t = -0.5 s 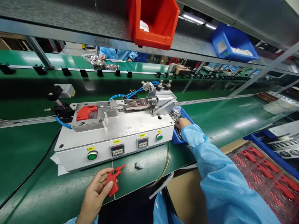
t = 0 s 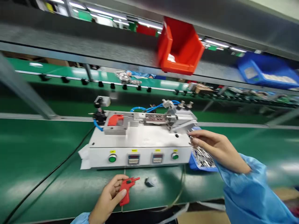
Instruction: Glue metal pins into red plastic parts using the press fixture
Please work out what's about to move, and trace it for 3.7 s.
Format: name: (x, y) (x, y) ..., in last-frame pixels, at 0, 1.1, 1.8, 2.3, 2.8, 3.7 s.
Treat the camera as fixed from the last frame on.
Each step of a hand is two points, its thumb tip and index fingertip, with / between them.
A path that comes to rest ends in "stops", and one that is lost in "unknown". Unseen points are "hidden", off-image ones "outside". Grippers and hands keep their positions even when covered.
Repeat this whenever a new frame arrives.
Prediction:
red plastic gun-shaped part: (114, 119) (114, 119) (112, 116) (119, 113) (147, 133) (146, 133)
red plastic gun-shaped part: (126, 189) (126, 184) (125, 184) (121, 176) (108, 140) (114, 121)
metal pin: (190, 135) (128, 112) hidden hidden hidden hidden
left hand: (126, 186)/(127, 178) (124, 185)/(128, 174) (124, 185)/(128, 174) (118, 176)/(123, 165) (111, 142)/(111, 135) (106, 139)/(109, 137)
right hand: (192, 138)/(186, 134) (133, 111)/(131, 114) (124, 113)/(121, 114) (127, 111)/(126, 112) (152, 131)/(150, 129) (168, 139)/(166, 136)

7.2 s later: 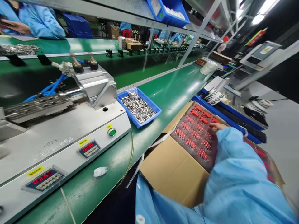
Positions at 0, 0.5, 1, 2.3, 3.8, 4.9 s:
red plastic gun-shaped part: hidden (151, 139) (62, 207) (59, 208) (60, 208) (62, 215)
small white glue bottle: (100, 172) (100, 172) (100, 172) (96, 163) (82, 177) (84, 164)

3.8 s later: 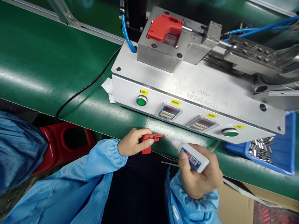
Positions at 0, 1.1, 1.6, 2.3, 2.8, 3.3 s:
red plastic gun-shaped part: (164, 27) (164, 27) (164, 27) (164, 27) (172, 17) hidden
red plastic gun-shaped part: (148, 142) (141, 142) (142, 141) (148, 135) (149, 135) (152, 131)
small white glue bottle: (192, 156) (198, 148) stops
metal pin: hidden hidden outside (213, 19) hidden hidden
left hand: (154, 140)/(147, 143) (147, 139)/(142, 140) (149, 137)/(143, 142) (152, 130)/(147, 133) (154, 131)/(147, 134) (153, 131)/(151, 131)
right hand: (181, 148)/(186, 145) (283, 153)/(270, 147) outside (215, 17)/(208, 28) (206, 16)/(186, 22) outside

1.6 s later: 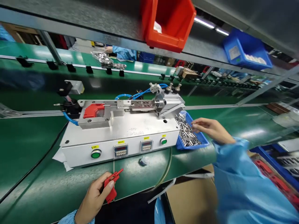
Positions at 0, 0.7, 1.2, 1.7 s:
red plastic gun-shaped part: (93, 110) (93, 110) (93, 105) (81, 88)
red plastic gun-shaped part: (111, 186) (113, 175) (114, 174) (115, 169)
metal pin: (192, 126) (114, 98) hidden hidden
left hand: (115, 177)/(114, 186) (113, 168)/(113, 174) (116, 168)/(114, 175) (114, 168)/(116, 169)
right hand: (188, 121)/(190, 127) (115, 97)/(114, 101) (110, 98)/(104, 100) (99, 88)/(99, 90)

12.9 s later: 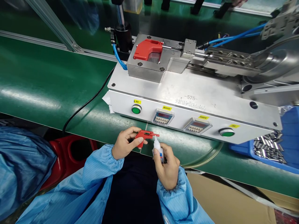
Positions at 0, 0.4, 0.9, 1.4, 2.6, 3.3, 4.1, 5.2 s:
red plastic gun-shaped part: (147, 49) (147, 49) (147, 49) (147, 49) (147, 49) (147, 49) outside (190, 92)
red plastic gun-shaped part: (143, 137) (142, 136) (144, 136) (140, 139) (144, 142) (149, 138) (143, 135) (165, 48)
small white glue bottle: (158, 151) (159, 150) (160, 151) (181, 147) (187, 148) stops
metal pin: hidden hidden hidden hidden outside (179, 43) hidden hidden
left hand: (145, 137)/(143, 133) (145, 136)/(143, 130) (145, 139)/(145, 132) (142, 138)/(138, 130) (145, 142)/(144, 134) (149, 138)/(150, 131) (147, 137)/(144, 129) (159, 47)/(162, 49)
right hand: (156, 148)/(157, 145) (157, 147)/(158, 145) (158, 147)/(158, 145) (177, 146)/(177, 140) outside (189, 36)/(177, 47) (176, 1)/(170, 8) (237, 133)/(230, 129)

